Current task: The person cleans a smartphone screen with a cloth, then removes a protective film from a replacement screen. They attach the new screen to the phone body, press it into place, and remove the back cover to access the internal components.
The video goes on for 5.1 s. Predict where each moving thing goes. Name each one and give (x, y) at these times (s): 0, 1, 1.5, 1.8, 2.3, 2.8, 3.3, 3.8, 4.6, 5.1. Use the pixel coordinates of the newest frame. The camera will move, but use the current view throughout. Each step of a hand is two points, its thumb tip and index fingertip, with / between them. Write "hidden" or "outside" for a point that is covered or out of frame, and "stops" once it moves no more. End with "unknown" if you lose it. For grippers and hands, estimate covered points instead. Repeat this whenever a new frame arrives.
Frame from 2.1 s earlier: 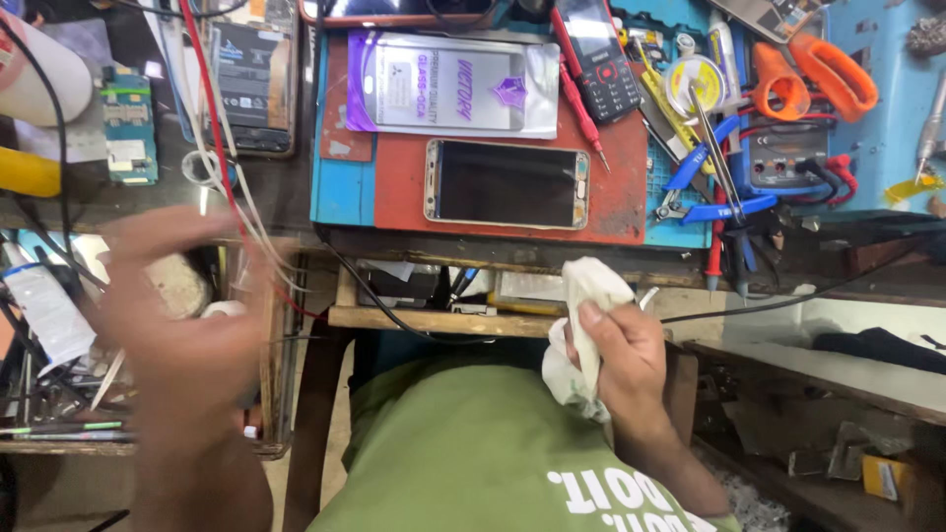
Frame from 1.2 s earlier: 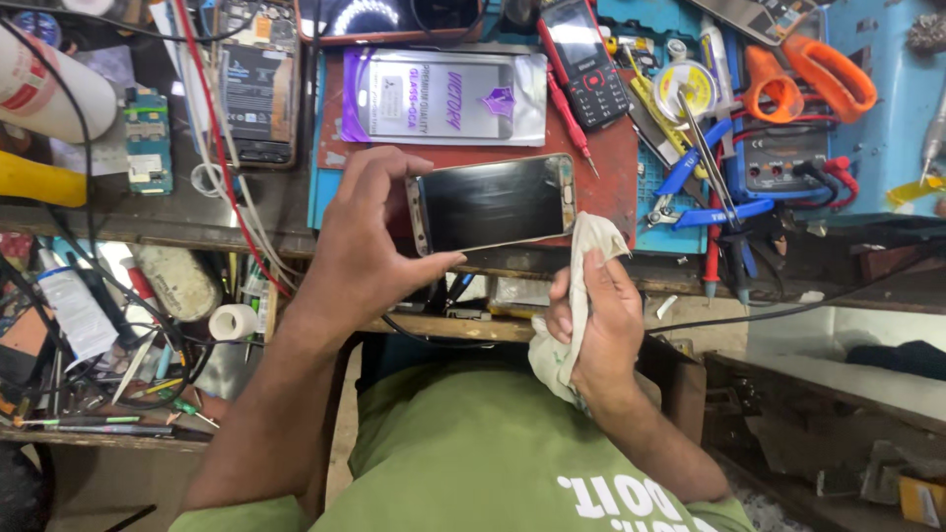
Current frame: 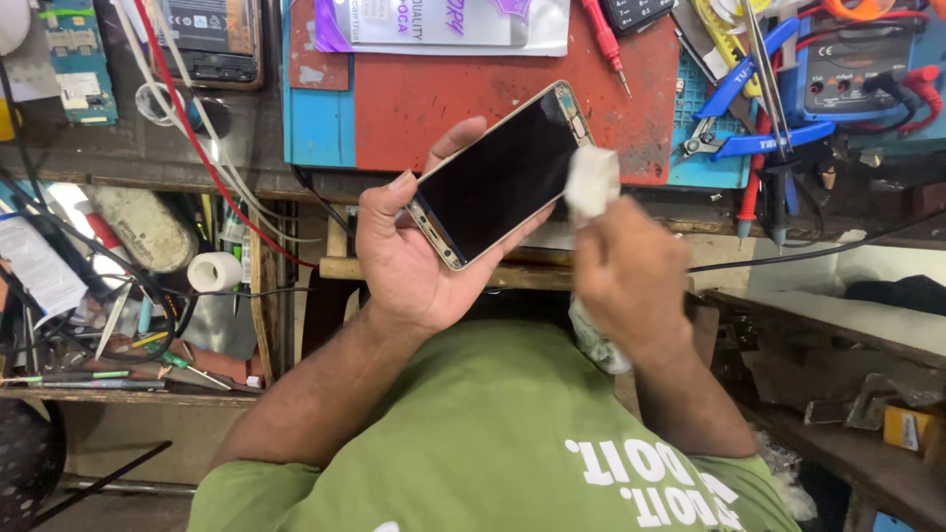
gold smartphone: (497, 174) (507, 168) (516, 179) (510, 184) (507, 186) (519, 176) (516, 172) (510, 169) (508, 178) (502, 168)
white cloth with green print: (593, 199) (474, 233) (479, 229) (501, 264) (539, 172) (484, 263) (501, 280) (530, 257) (578, 151) (833, 275)
left hand: (403, 180)/(475, 128) (401, 163)/(490, 109) (409, 167)/(500, 113) (403, 166)/(497, 109) (418, 172)/(498, 111) (427, 179)/(504, 121) (429, 183)/(498, 113) (416, 174)/(494, 105) (431, 186)/(503, 116) (398, 162)/(489, 104)
right hand: (570, 221)/(577, 226) (498, 274)/(486, 211) (489, 278)/(474, 216) (507, 308)/(487, 251) (547, 211)/(547, 196) (511, 281)/(498, 243) (530, 304)/(517, 267) (543, 294)/(541, 282) (578, 185)/(576, 133) (748, 262)/(789, 195)

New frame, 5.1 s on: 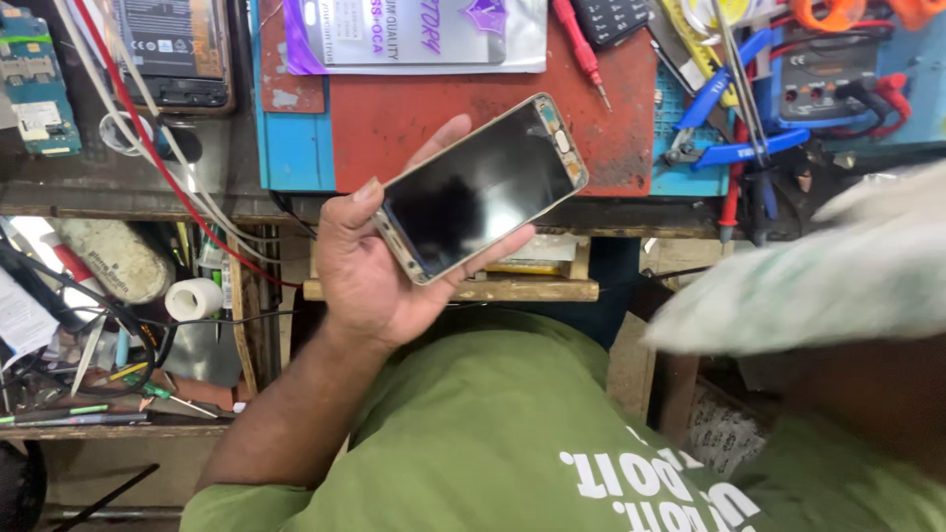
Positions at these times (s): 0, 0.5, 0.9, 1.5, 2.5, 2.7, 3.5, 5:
gold smartphone: (479, 189) (463, 186) (475, 155) (466, 158) stops
white cloth with green print: (813, 281) outside outside stops
purple and silver glass packet: (417, 33) (417, 33) (417, 33) (407, 5) (509, 353) (492, 377) (504, 358) (524, 315)
left hand: (370, 189)/(464, 122) (401, 154)/(453, 126) (410, 187)/(365, 84) (440, 196)/(419, 189) (474, 336)/(453, 261) (538, 342)/(536, 324) (526, 311)/(530, 307) (415, 276)/(400, 262)
right hand: (730, 275)/(768, 207) (607, 199)/outside (522, 225)/(515, 71) (537, 52)/(520, 26) (546, 350)/(545, 320) (539, 354)/(537, 323) (551, 310)/(554, 312) (584, 357)/(596, 348)

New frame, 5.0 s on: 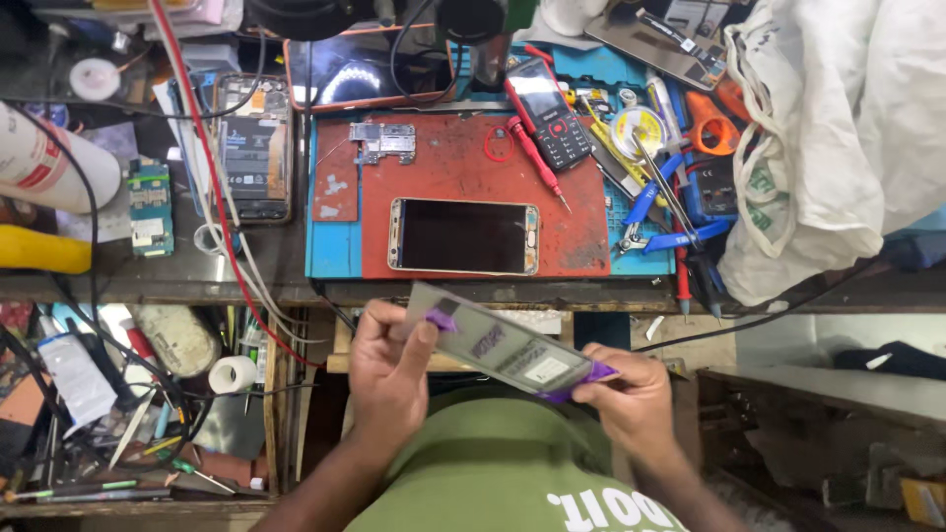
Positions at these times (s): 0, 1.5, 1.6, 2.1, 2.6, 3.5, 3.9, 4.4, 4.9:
purple and silver glass packet: (506, 346) (761, 160) (674, 118) (560, 151) stops
replacement front glass panel: hidden (331, 328) (355, 322) (462, 339) (475, 388) (485, 401) stops
left hand: (424, 323)/(413, 313) (250, 335)/(285, 306) (278, 333)/(309, 298) (410, 345)/(437, 287) (463, 437)/(488, 325) (480, 448)/(505, 349) stops
right hand: (570, 396)/(579, 388) (766, 238)/(788, 228) (714, 182)/(685, 153) (487, 394)/(490, 299) (501, 350)/(516, 313) (509, 348)/(526, 308) (512, 347)/(530, 312) (509, 346)/(530, 310) (512, 347)/(533, 299)

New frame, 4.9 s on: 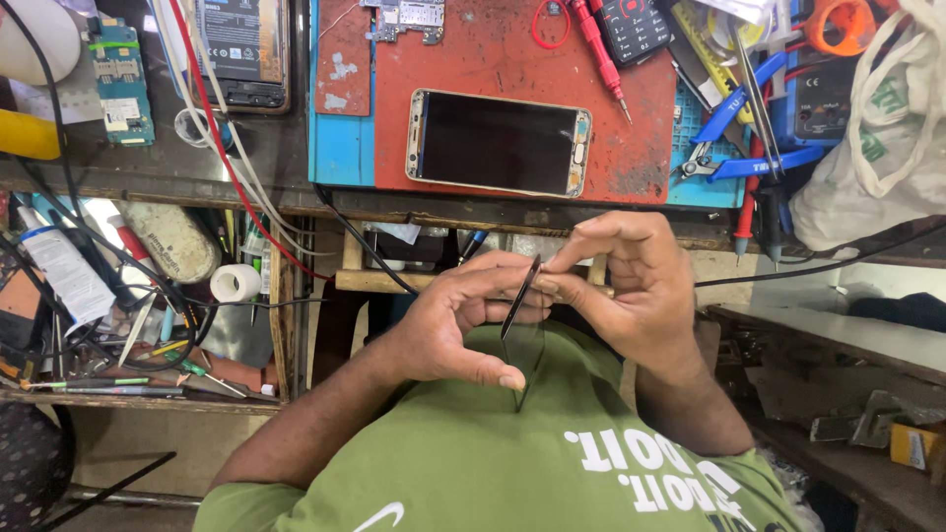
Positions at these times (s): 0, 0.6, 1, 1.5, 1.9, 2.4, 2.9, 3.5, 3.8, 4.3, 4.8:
replacement front glass panel: (522, 332) (523, 330) (526, 335) (505, 329) (456, 315) (389, 302) (458, 297) (402, 284) (497, 331) (768, 197) (559, 142)
clear protective film: hidden hidden hidden (522, 344) (526, 368) (523, 355) (519, 341) hidden hidden hidden hidden
left hand: (515, 384)/(548, 277) (514, 385)/(546, 277) (516, 389)/(549, 282) (484, 384)/(517, 253) (430, 378)/(474, 232) (354, 336)/(387, 196) (429, 334)/(476, 210) (379, 368)/(389, 220) (466, 404)/(500, 285) (451, 194)/(421, 28) (459, 198)/(428, 53)
right hand: (555, 279)/(590, 226) (553, 281)/(594, 233) (553, 283)/(595, 231) (559, 337)/(635, 308) (592, 364)/(656, 311) (707, 227)/(778, 179) (567, 300)/(595, 260) (859, 181)/(823, 114) (560, 261)/(475, 322) (829, 224)/(768, 161) (577, 203)/(559, 137)

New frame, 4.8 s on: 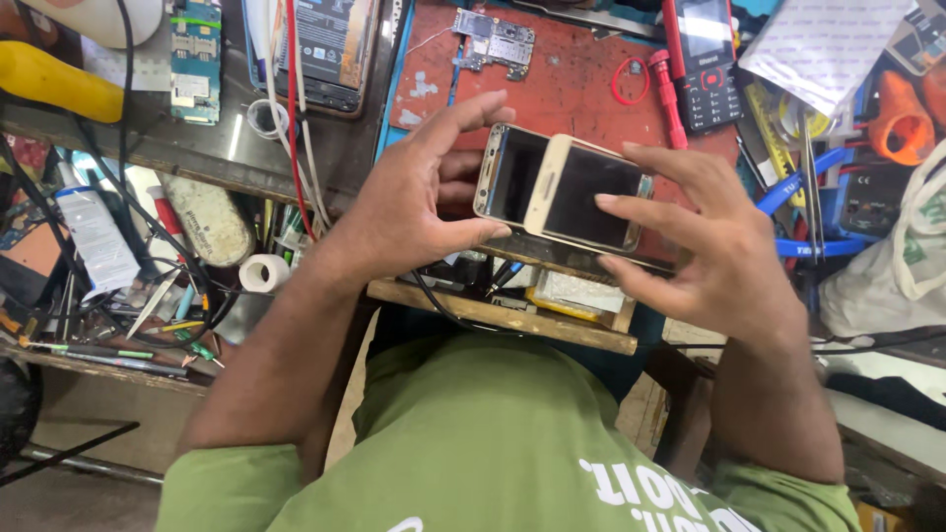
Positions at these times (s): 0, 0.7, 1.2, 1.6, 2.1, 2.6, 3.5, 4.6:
replacement front glass panel: (606, 201) (562, 185) (561, 190) (561, 189) (560, 188) (557, 190) (566, 185) (557, 184)
left hand: (501, 236)/(500, 95) (501, 232)/(502, 102) (501, 236)/(504, 105) (500, 235)/(502, 105) (502, 234)/(502, 105) (501, 147)/(507, 114) (496, 143)/(507, 115) (487, 144)/(492, 112)
right hand: (612, 260)/(609, 197) (571, 238)/(558, 181) (568, 240)/(552, 185) (566, 240)/(552, 186) (567, 235)/(550, 186) (562, 235)/(544, 187) (597, 250)/(618, 134) (599, 255)/(649, 140)

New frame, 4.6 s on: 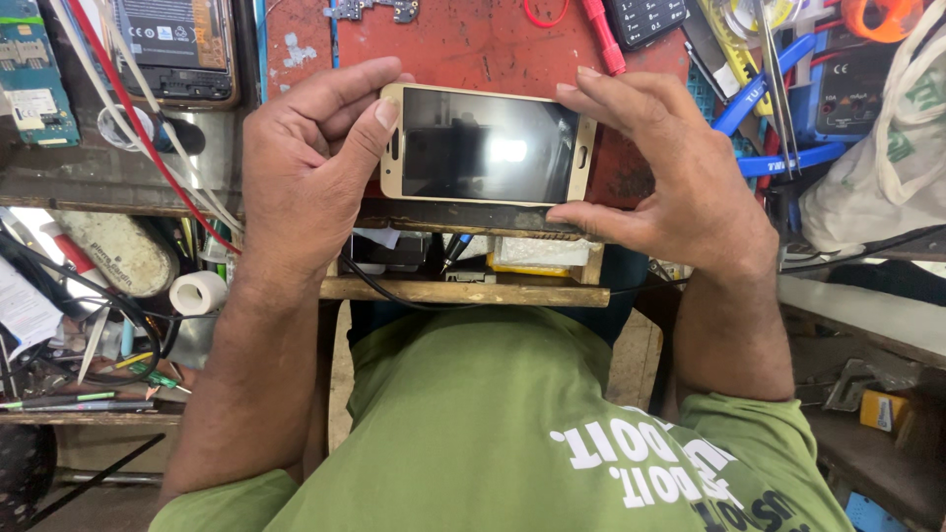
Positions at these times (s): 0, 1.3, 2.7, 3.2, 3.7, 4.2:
gold smartphone: (488, 145) (481, 150) (493, 231) (491, 199) stops
replacement front glass panel: (488, 145) (481, 150) (493, 231) (491, 199) stops
left hand: (393, 111)/(393, 67) (388, 115)/(388, 71) (517, 302)/(415, 162) (377, 206)/(470, 61) (368, 139)/(512, 73) (374, 228)/(484, 41)
right hand: (555, 219)/(585, 72) (549, 231)/(591, 62) (610, 232)/(605, 158) (534, 322)/(537, 250) (507, 325)/(524, 252) (508, 312)/(520, 240)

